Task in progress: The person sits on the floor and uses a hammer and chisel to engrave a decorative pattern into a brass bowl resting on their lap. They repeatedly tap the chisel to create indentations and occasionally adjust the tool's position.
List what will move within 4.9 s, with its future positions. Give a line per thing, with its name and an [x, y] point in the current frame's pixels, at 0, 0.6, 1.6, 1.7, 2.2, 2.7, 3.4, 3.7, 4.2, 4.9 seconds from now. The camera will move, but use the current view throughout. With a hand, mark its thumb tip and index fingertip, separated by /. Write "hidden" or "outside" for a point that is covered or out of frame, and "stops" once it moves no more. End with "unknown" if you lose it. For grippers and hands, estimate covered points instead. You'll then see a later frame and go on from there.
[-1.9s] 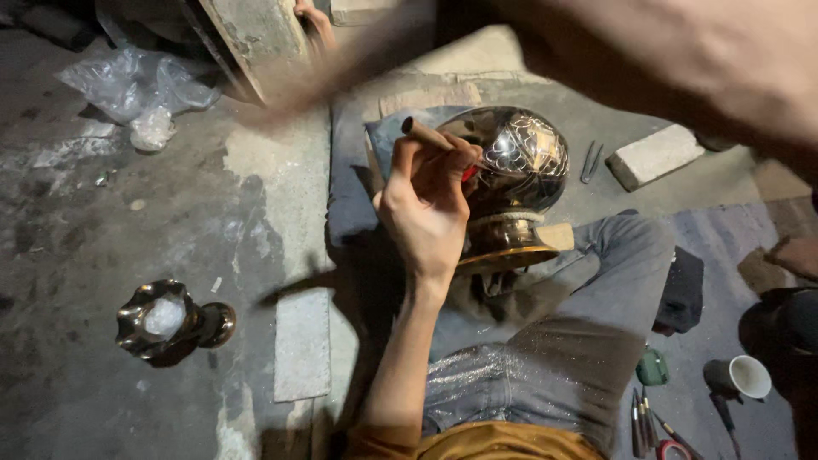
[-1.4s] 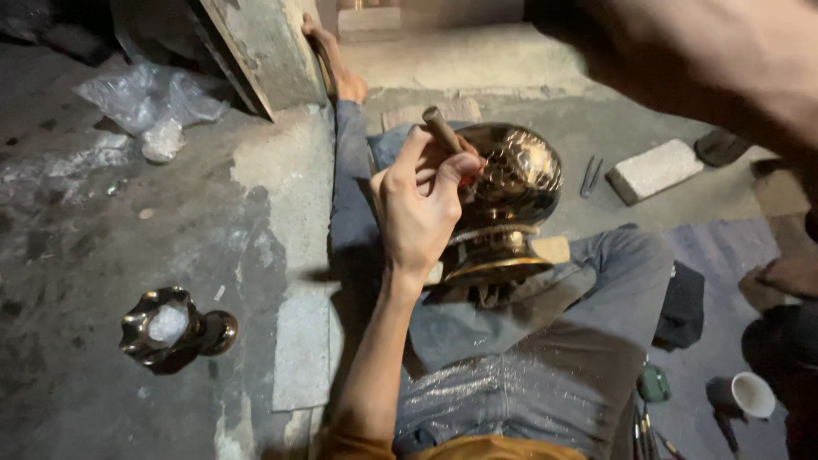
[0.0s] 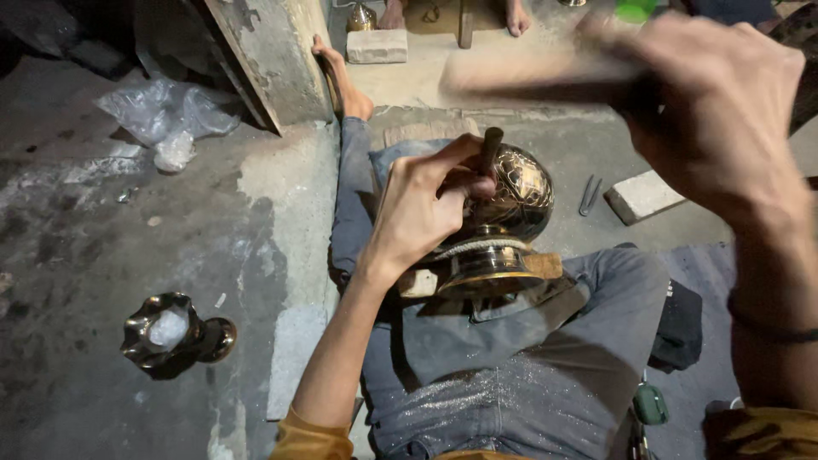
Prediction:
slim metal engraving chisel: [488, 153] [481, 162] [383, 172] [375, 176] [427, 172] [442, 172] [439, 174] [449, 167] [450, 174] [456, 173]
flat wooden mallet stick: [562, 84] [606, 24] [669, 209] [675, 250] [720, 241] [645, 104] [420, 57] [428, 84] [441, 130] [422, 176]
left hand: [467, 184]/[489, 146] [468, 199]/[483, 158] [411, 182]/[396, 166] [400, 183]/[384, 169] [454, 184]/[440, 157] [462, 180]/[455, 182] [457, 184]/[455, 182] [464, 186]/[460, 185] [457, 184]/[458, 184] [464, 201]/[455, 198]
right hand: [622, 118]/[592, 59] [565, 69]/outside [631, 236]/[653, 211] [624, 263]/[651, 241] [646, 258]/[662, 258] [591, 165]/[613, 142] [557, 97]/[570, 82] [572, 81]/[559, 57] [555, 78]/[474, 66] [480, 147]/[393, 92]

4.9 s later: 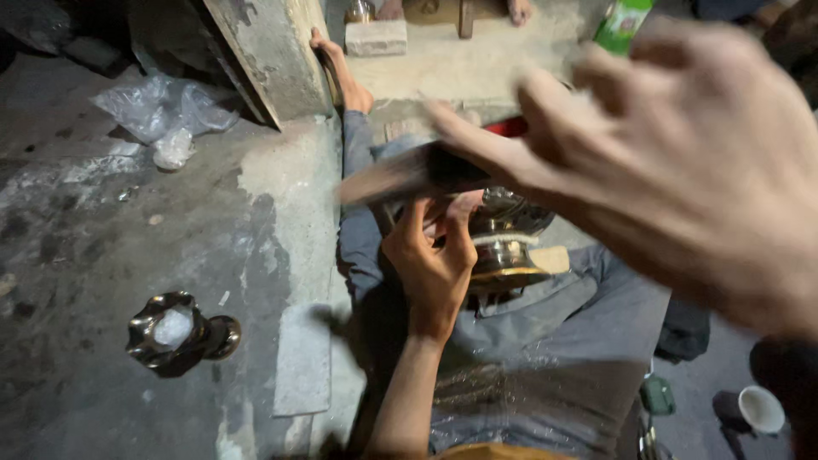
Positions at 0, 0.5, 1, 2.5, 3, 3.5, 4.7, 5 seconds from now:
slim metal engraving chisel: [461, 166] [465, 165] [469, 156] [447, 179] [455, 176] [474, 177] [449, 179] [449, 176]
flat wooden mallet stick: [428, 170] [393, 107] [500, 105] [645, 152] [594, 86] [523, 105] [651, 166] [642, 126]
left hand: [469, 195]/[460, 192] [479, 177]/[474, 177] [470, 174]/[479, 159] [470, 191]/[459, 187] [463, 184]/[465, 181] [475, 188]/[487, 173] [473, 188]/[476, 169] [463, 184]/[463, 180]
right hand: [488, 139]/[397, 84] [550, 91]/[500, 54] [623, 66]/[554, 30] [604, 202]/[641, 182] [615, 126]/[611, 78] [624, 122]/[578, 55] [615, 204]/[649, 185] [604, 184]/[615, 154]

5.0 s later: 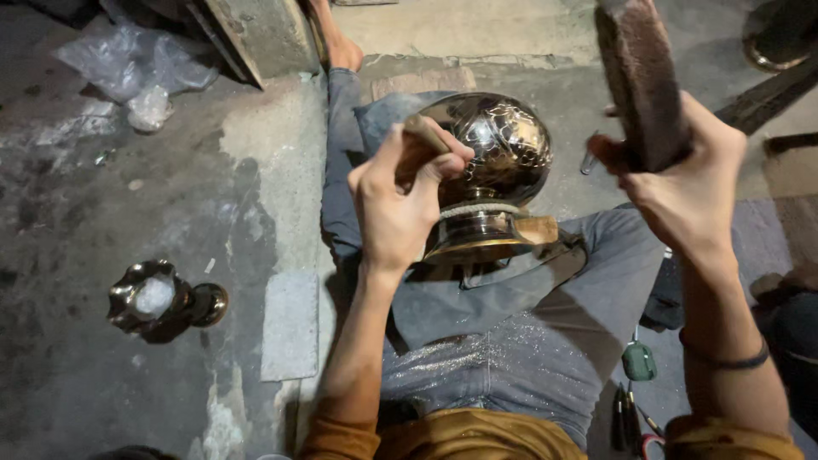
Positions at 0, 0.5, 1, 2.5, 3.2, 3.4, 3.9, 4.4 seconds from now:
slim metal engraving chisel: [433, 138] [452, 132] [444, 152] [442, 166] hidden hidden hidden [492, 161]
flat wooden mallet stick: [643, 83] [707, 6] [441, 107] [401, 119] [514, 131] [516, 116] [553, 198] [647, 225]
left hand: [449, 147]/[449, 142] [459, 146]/[458, 133] [450, 157]/[452, 147] [459, 165]/[457, 164] [464, 165]/[474, 149] [454, 187]/[484, 155] [485, 186]/[535, 175] [483, 174]/[515, 157]
right hand: [599, 148]/[612, 115] [606, 31]/[610, 19] [563, 71]/[509, 25] [540, 83]/[496, 39] [625, 127]/[600, 59] [632, 127]/[581, 63] [593, 151]/[618, 135] [642, 239]/[659, 224]

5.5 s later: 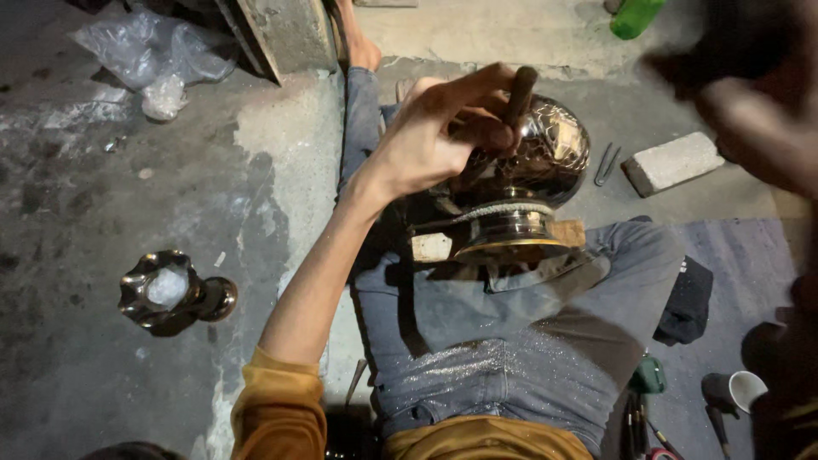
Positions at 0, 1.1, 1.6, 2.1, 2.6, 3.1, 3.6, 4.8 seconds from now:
slim metal engraving chisel: [518, 102] [460, 126] [458, 148] [507, 98] [522, 114] [529, 123] [537, 143] [461, 160]
flat wooden mallet stick: [741, 45] outside [445, 113] [710, 40] [646, 51] [628, 77] [728, 105] [427, 137]
left hand: [483, 133]/[527, 82] [475, 139]/[475, 136] [474, 146]/[467, 149] [491, 120]/[510, 103] [513, 142]/[524, 116] [501, 147]/[538, 106] [490, 156]/[534, 138] [476, 162]/[472, 160]
right hand: [653, 81]/[669, 37] [590, 5]/outside [549, 29]/[454, 5] [645, 79]/outside [683, 105]/[691, 20] [665, 137]/[662, 70] [683, 145]/[659, 96] [510, 76]/[425, 46]

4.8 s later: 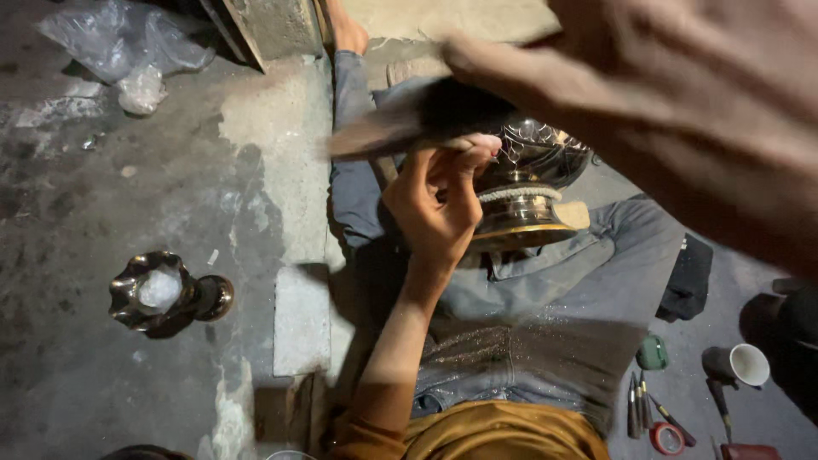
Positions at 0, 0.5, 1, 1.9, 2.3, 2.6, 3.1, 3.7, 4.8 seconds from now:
slim metal engraving chisel: [460, 144] [447, 160] [497, 109] [544, 129] [566, 138] [543, 133] [508, 126] [495, 144] [467, 153]
flat wooden mallet stick: [428, 121] [355, 128] [749, 44] [560, 84] [755, 144] [639, 137] [773, 105] [556, 101] [431, 120]
left hand: [476, 147]/[472, 145] [473, 163]/[461, 165] [506, 133]/[511, 110] [531, 149]/[543, 114] [531, 155]/[563, 127] [521, 159]/[540, 146] [483, 143]/[518, 111] [491, 141]/[510, 122] [467, 151]/[474, 154]
right hand: [515, 52]/[423, 22] [603, 98]/[486, 54] [691, 84]/[746, 10] [680, 124]/[665, 87] [679, 140]/[682, 112] [678, 184]/[721, 134] [690, 140]/[696, 99] [682, 117]/[644, 42] [604, 95]/[494, 53]

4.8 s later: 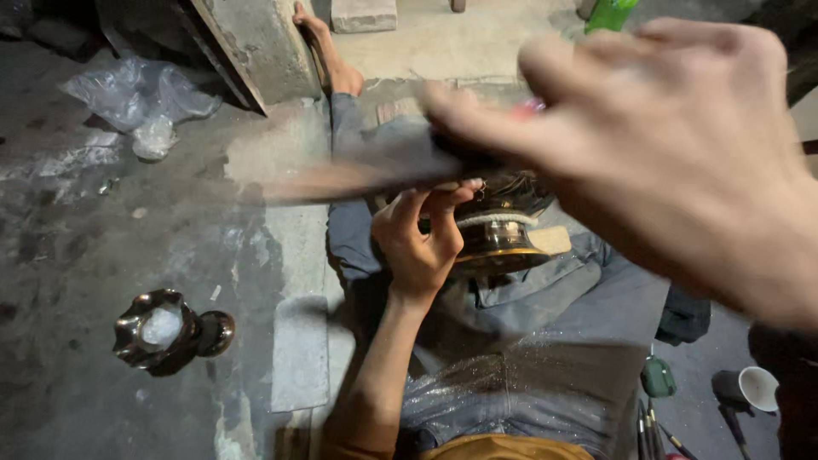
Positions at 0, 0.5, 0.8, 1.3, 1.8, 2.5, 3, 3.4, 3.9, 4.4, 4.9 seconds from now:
slim metal engraving chisel: [450, 185] [443, 193] [418, 212] [381, 241] [557, 317] [696, 235] [595, 126] [587, 144] stops
flat wooden mallet stick: [390, 166] [295, 142] [254, 327] [680, 174] [625, 252] [553, 352] stops
left hand: [450, 184]/[457, 186] [459, 192]/[463, 192] [440, 207]/[446, 188] [402, 241]/[387, 237] [543, 314]/[576, 297] [547, 291]/[596, 277] [567, 286]/[553, 256] [555, 271]/[559, 249] [559, 266]/[567, 251] stops
right hand: [569, 129]/[462, 96] [526, 124]/[428, 96] [505, 180]/[414, 149] [645, 231]/[696, 202] [582, 339]/[581, 298] [675, 238]/[692, 228] [548, 159]/[554, 134] [527, 185]/[530, 157] [533, 176]/[530, 155] [541, 180]/[533, 168] [538, 190]/[523, 171]

